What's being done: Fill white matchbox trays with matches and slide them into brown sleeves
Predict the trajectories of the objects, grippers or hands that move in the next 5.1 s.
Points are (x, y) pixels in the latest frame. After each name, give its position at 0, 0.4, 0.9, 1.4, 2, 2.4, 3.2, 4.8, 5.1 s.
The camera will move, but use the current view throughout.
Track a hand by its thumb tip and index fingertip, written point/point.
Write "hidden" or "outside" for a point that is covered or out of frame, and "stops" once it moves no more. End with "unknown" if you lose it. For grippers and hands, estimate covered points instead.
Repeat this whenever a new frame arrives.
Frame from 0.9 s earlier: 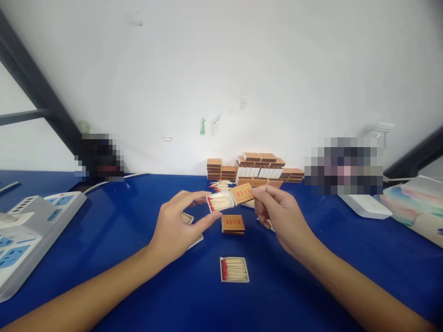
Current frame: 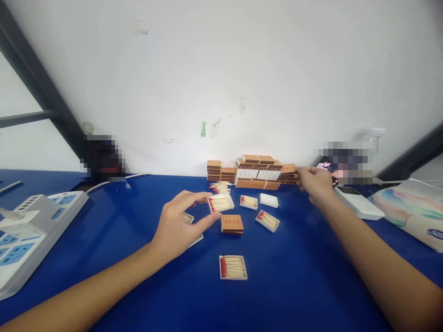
white matchbox tray: (220, 202) (221, 203) (220, 205) (218, 202) (223, 187) (224, 186) (224, 184) (225, 181) (226, 181)
bunch of red-tipped matches: (219, 203) (221, 203) (220, 205) (216, 202) (223, 187) stops
left hand: (217, 213)/(214, 196) (217, 214)/(214, 196) (215, 214)/(215, 197) (216, 209)/(215, 194) (224, 196)/(216, 183) (224, 193)/(217, 181) (222, 194)/(216, 182) (222, 196)/(215, 188) (222, 196)/(216, 191)
right hand: (296, 167)/(294, 171) (291, 173)/(291, 173) (283, 171)/(284, 170) (217, 194)/(223, 206) (223, 183)/(225, 187) (227, 185)/(225, 187) (227, 187)/(228, 185) (230, 182)/(230, 182) (230, 182)/(231, 182)

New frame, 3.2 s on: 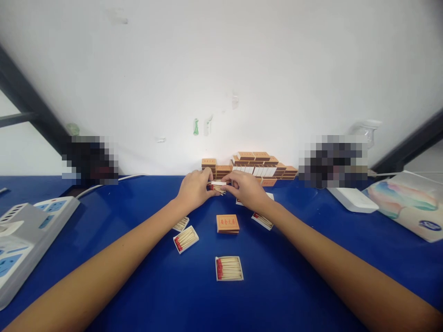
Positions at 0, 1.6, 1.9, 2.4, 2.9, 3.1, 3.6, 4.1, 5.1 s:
white matchbox tray: (219, 184) (220, 180) (220, 180) (243, 180) (269, 181) (277, 182) (292, 187) (286, 192) (286, 192)
empty white matchbox tray: (270, 196) (270, 196) (270, 196) (270, 196) (270, 196) (270, 196) (270, 196) (270, 196) (293, 189)
left hand: (218, 193)/(211, 181) (218, 195)/(210, 188) (218, 195)/(211, 191) (218, 195)/(212, 189) (219, 208)/(213, 203) (209, 212)/(205, 211) (217, 231)/(225, 218) (220, 237)/(223, 223) (222, 240)/(225, 219)
right hand: (222, 186)/(223, 185) (225, 181)/(225, 181) (225, 181)/(226, 182) (250, 181)/(251, 180) unknown

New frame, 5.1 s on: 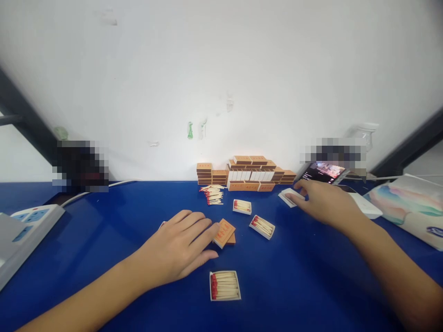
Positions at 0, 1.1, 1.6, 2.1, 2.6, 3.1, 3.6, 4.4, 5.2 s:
white matchbox tray: (262, 227) (262, 227) (262, 227) (262, 227) (262, 227) (229, 201) (209, 189) (214, 187) (213, 185)
bunch of red-tipped matches: (262, 226) (262, 226) (262, 226) (262, 226) (262, 226) (229, 200) (209, 188) (213, 188) (212, 193)
left hand: (216, 253)/(220, 228) (216, 255)/(220, 228) (216, 255)/(220, 229) (216, 255)/(220, 228) (216, 255)/(221, 228) (219, 204)/(216, 189) (212, 195)/(206, 188) (219, 205)/(217, 180) (217, 204)/(216, 180)

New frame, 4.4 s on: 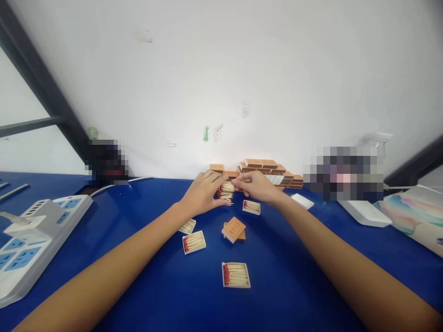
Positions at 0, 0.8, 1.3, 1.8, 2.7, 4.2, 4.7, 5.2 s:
white matchbox tray: (227, 186) (227, 185) (226, 184) (225, 179) (287, 188) (283, 203) stops
white matchbox tray: (251, 207) (251, 207) (251, 207) (251, 207) (251, 207) (239, 204) (234, 207) (227, 212)
small bunch of red-tipped matches: (251, 207) (251, 207) (251, 207) (251, 207) (251, 207) (239, 204) (237, 208) (233, 213)
left hand: (230, 204)/(230, 180) (229, 203)/(228, 180) (227, 203)/(228, 178) (223, 200)/(219, 180) (219, 201)/(213, 202) (236, 199)/(239, 201) (229, 202)/(230, 205) (229, 208)/(224, 209)
right hand: (229, 182)/(235, 190) (229, 187)/(232, 189) (231, 185)/(229, 185) (235, 181)/(229, 181) (295, 186)/(297, 191) (244, 210)/(236, 200) (240, 209)/(238, 197) (240, 211)/(236, 210)

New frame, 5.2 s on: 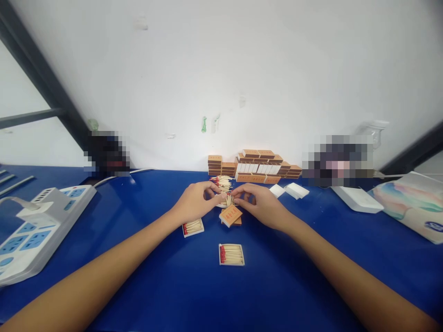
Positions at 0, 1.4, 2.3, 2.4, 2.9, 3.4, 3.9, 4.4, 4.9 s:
white matchbox tray: (224, 200) (221, 199) (221, 199) (222, 197) (221, 197) (213, 193) (206, 196) stops
left hand: (225, 195)/(221, 196) (224, 203)/(222, 195) (224, 202)/(221, 194) (224, 201)/(220, 193) (222, 200)/(220, 193) (213, 194)/(212, 188) (206, 199)/(205, 190) stops
right hand: (236, 198)/(233, 197) (242, 198)/(243, 202) (240, 202)/(251, 210) (240, 203)/(249, 210) (238, 203)/(246, 209) (236, 201)/(245, 207) (234, 201)/(244, 206) (237, 200)/(243, 204) (226, 199)/(231, 201)

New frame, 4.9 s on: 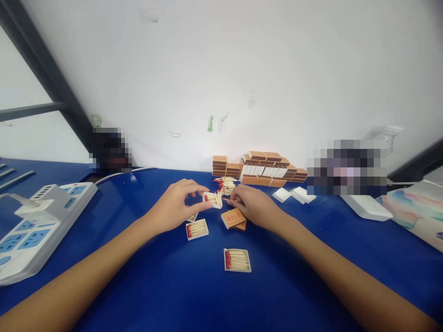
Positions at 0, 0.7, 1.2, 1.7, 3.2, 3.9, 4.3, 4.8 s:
right hand: (231, 201)/(236, 203) (239, 199)/(243, 203) (243, 195)/(246, 197) (237, 196)/(240, 197) (250, 190)/(247, 191) (236, 195)/(240, 196) (233, 198)/(235, 198) (242, 194)/(236, 197)

